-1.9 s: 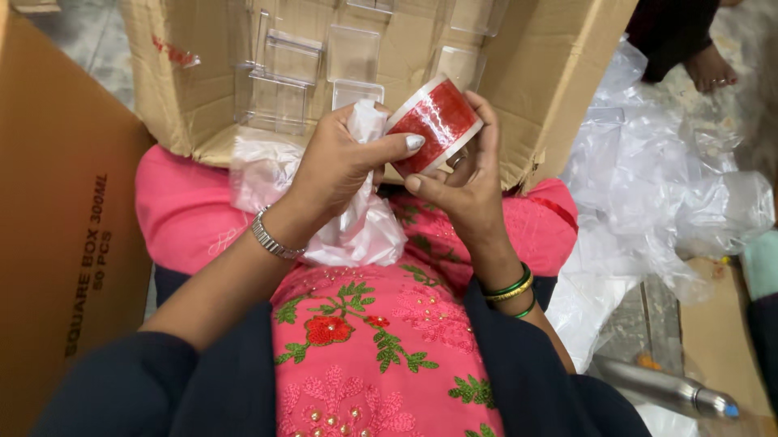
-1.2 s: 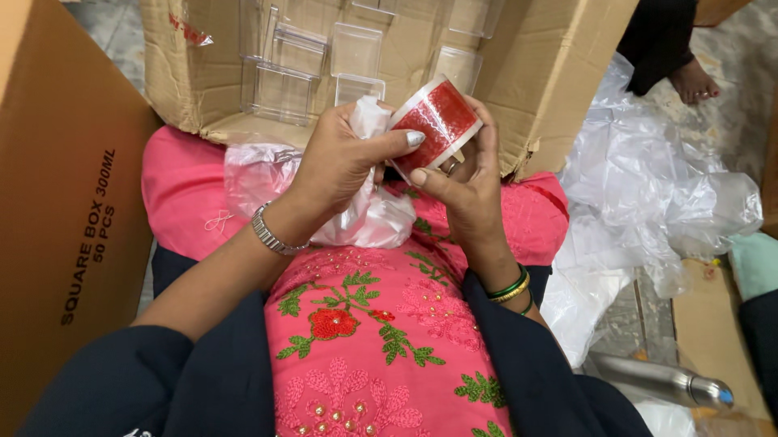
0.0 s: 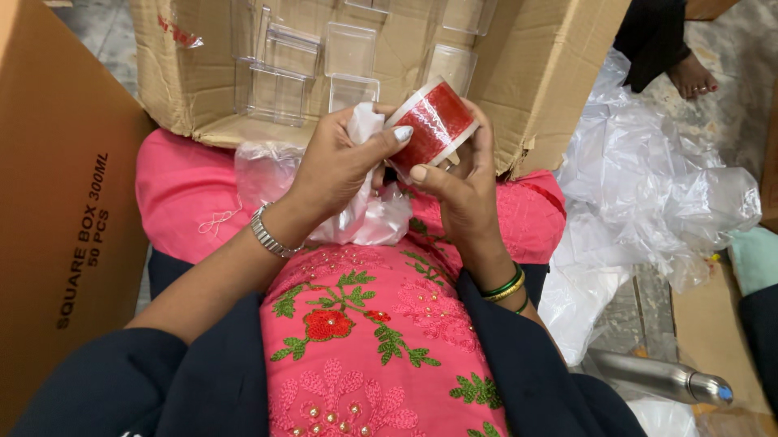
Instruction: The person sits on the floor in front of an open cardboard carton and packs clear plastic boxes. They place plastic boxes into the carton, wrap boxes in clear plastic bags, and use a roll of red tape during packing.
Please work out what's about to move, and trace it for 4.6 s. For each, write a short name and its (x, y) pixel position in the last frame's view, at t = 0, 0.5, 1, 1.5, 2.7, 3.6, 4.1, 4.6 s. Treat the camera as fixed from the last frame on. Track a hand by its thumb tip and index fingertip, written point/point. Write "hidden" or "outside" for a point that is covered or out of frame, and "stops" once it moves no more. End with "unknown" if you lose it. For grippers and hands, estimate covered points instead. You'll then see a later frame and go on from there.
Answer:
red tape roll: (433, 126) (431, 128) (430, 130) (433, 129) (432, 132) (432, 134) (418, 124) (404, 135)
bunch of white plastic bags: (359, 204) (358, 204) (360, 206) (362, 206) (363, 207) (364, 208) (359, 207) (338, 207)
left hand: (402, 133)/(406, 120) (401, 131)/(402, 124) (402, 135)/(401, 127) (406, 141)/(402, 131) (414, 145)/(409, 132) (414, 146)/(405, 141) (408, 153)/(409, 127) (409, 161)/(412, 140)
right hand: (417, 171)/(457, 96) (408, 173)/(458, 100) (408, 178)/(462, 103) (410, 179)/(464, 106) (420, 174)/(457, 109) (413, 180)/(461, 113) (445, 146)/(461, 119) (445, 146)/(447, 138)

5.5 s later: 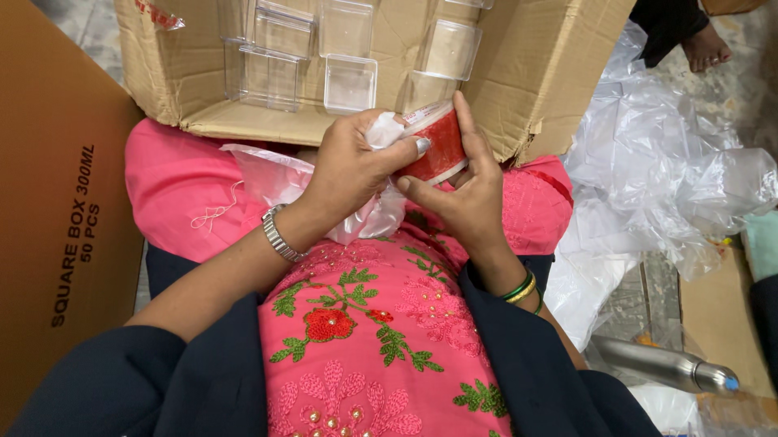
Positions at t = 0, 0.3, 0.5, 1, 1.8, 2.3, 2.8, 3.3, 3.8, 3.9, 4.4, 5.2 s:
red tape roll: (433, 142) (433, 143) (432, 145) (433, 147) (437, 146) (435, 150) (421, 136) (401, 122) (406, 124) (398, 125) (392, 132) (439, 125)
bunch of white plastic bags: (353, 204) (353, 203) (353, 204) (353, 207) (353, 208) (354, 209) (325, 196) (293, 187) (287, 191) (282, 188) (284, 190) (310, 166)
left hand: (420, 143)/(416, 146) (417, 140)/(414, 143) (421, 139)/(413, 147) (419, 138)/(413, 152) (421, 143)/(418, 151) (421, 143)/(418, 153) (421, 151)/(428, 128) (417, 157)/(426, 133) (418, 163)/(429, 136) (410, 158)/(420, 132) (405, 166)/(414, 140) (417, 158)/(426, 132)
right hand: (401, 181)/(460, 95) (402, 181)/(462, 95) (399, 182)/(465, 97) (403, 183)/(467, 101) (406, 181)/(469, 100) (405, 185)/(467, 105) (443, 157)/(456, 124) (440, 147)/(449, 154) (451, 143)/(460, 146) (447, 144)/(446, 140) (431, 153)/(432, 155) (508, 108)/(521, 99)

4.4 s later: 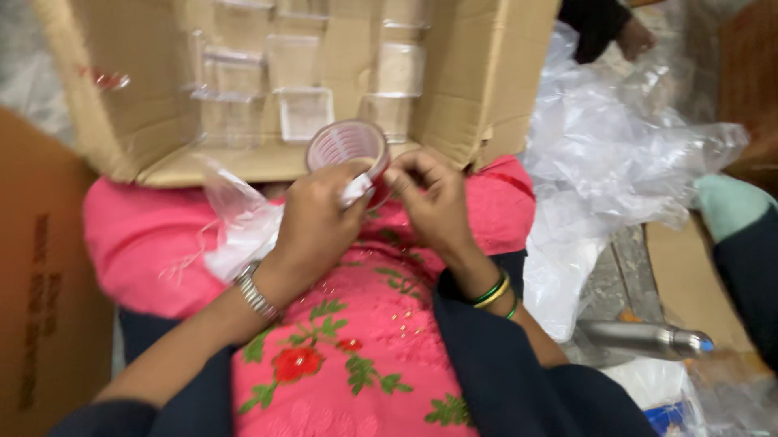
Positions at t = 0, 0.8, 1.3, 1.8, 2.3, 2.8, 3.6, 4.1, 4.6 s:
red tape roll: (349, 158) (393, 145) (478, 52) (612, 33) (687, 23) (683, 23) (639, 25) (636, 12) hidden
bunch of white plastic bags: (249, 231) (273, 203) (336, 181) (314, 211) (304, 205) (304, 206) (299, 208) (301, 204) (311, 188)
left hand: (366, 189)/(370, 163) (378, 179)/(382, 153) (373, 132)/(381, 91) (312, 166)/(314, 145) (282, 131)/(289, 122) (264, 142)/(264, 131) (267, 136)/(268, 130) (266, 130)/(268, 123) (282, 106)/(287, 94)
right hand: (390, 172)/(391, 174) (455, 121)/(465, 111) outside unknown

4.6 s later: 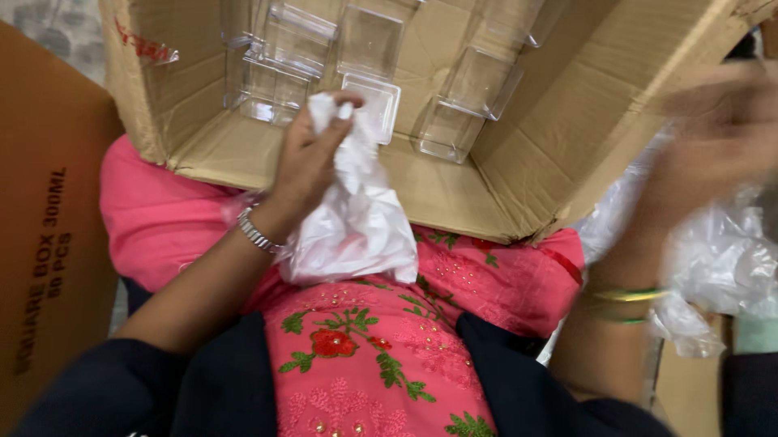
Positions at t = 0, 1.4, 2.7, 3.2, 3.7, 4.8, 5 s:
bunch of white plastic bags: (353, 218) (330, 219) (333, 254) (348, 253) (368, 241) (359, 260) (347, 232)
clear plastic box: (370, 44) (370, 44) (468, 224) (656, 262) (644, 240) hidden hidden
clear plastic bag: hidden (393, 148) (469, 227) (654, 251) (647, 241) hidden hidden
clear plastic bag: hidden hidden hidden hidden hidden (410, 239) (409, 190)
left hand: (346, 120)/(355, 104) (329, 106)/(338, 105) (421, 154)/(405, 167) (407, 189)/(405, 135) (405, 162)/(411, 120) (380, 190)/(383, 206) (354, 135)/(357, 137)
right hand: (698, 86)/(708, 78) (510, 112)/(503, 110) (475, 202)/(430, 180) (675, 273)/(670, 260) (631, 256)/(675, 283) (476, 191)/(452, 202) (514, 165)/(512, 166)

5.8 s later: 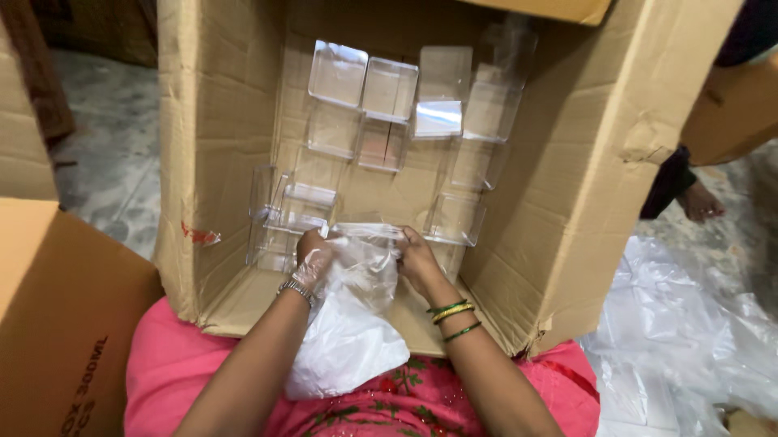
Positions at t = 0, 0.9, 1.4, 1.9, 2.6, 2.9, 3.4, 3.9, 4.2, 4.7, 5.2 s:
bunch of white plastic bags: (340, 334) (342, 386) (345, 382) (337, 378) (340, 357) (344, 361) (349, 365) (347, 367) (350, 364) (351, 357) (347, 374)
clear plastic box: (365, 249) (414, 304) (477, 371) (638, 366) hidden hidden hidden hidden hidden hidden hidden
clear plastic box: (455, 218) (455, 218) (455, 218) (455, 218) (455, 218) (453, 216) (405, 223) (420, 248) (430, 255) (376, 243) (359, 252)
clear plastic box: (445, 257) (445, 257) (445, 257) (445, 257) (445, 257) (445, 257) (414, 241) (422, 266) (423, 277) (375, 268) hidden
clear plastic bag: (362, 261) (395, 314) (470, 370) (641, 357) hidden hidden hidden hidden hidden hidden hidden
left hand: (341, 235)/(336, 237) (389, 265)/(399, 274) (402, 290)/(389, 292) (358, 289)/(364, 282) (345, 256)/(339, 263) (344, 260)/(342, 273) (353, 260)/(354, 262) (374, 281)/(356, 247) (361, 270)/(354, 255) (347, 269)/(341, 248) (350, 279)/(345, 264)
right hand: (396, 243)/(388, 234) (466, 270)/(438, 254) (525, 374)/(512, 335) (615, 382)/(671, 411) (541, 267)/(544, 261) (436, 219)/(474, 191) (424, 243)/(424, 201) (437, 247)/(445, 226) (437, 265)/(458, 243) (380, 256)/(411, 220) (398, 283)/(397, 277)

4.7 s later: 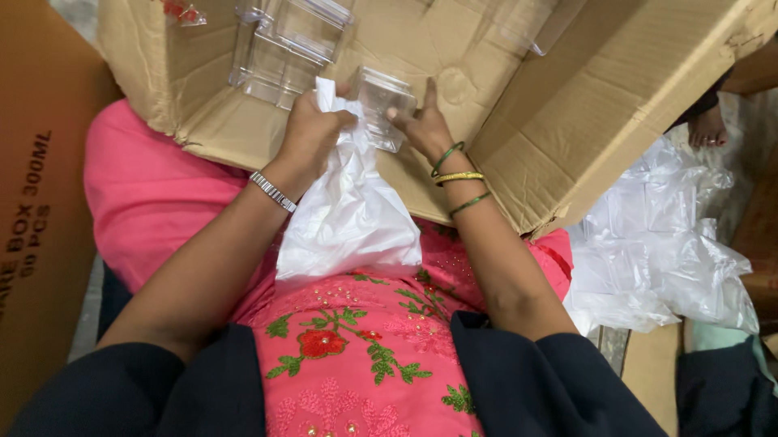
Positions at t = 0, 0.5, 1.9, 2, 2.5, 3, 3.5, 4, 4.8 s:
bunch of white plastic bags: (346, 212) (351, 226) (336, 201) (340, 187) (344, 231) (352, 254) (366, 240) (363, 241) (334, 241)
clear plastic box: (387, 95) (386, 91) (378, 116) (374, 108) (428, 174) (463, 240) (593, 263) (585, 249) hidden
clear plastic box: (379, 125) hidden hidden hidden hidden (380, 100) stops
clear plastic bag: hidden (387, 150) (381, 131) (372, 121) (424, 176) (460, 239) (594, 266) (588, 251) hidden
clear plastic bag: hidden hidden hidden hidden hidden hidden hidden (424, 193) (390, 184)
left hand: (355, 116)/(349, 89) (371, 123)/(365, 104) (358, 89)/(349, 93) (356, 64)/(349, 72) (398, 104)/(400, 117) (431, 216)/(434, 203) (425, 175)/(432, 117) (415, 165)/(419, 138) (367, 146)/(357, 127)
right hand: (388, 112)/(432, 76) (425, 139)/(424, 133) (406, 103)/(400, 95) (410, 95)/(400, 97) (468, 156)/(418, 141) (503, 232)/(435, 219) (622, 294)/(608, 285) (566, 248)/(590, 263) (441, 165)/(447, 153)

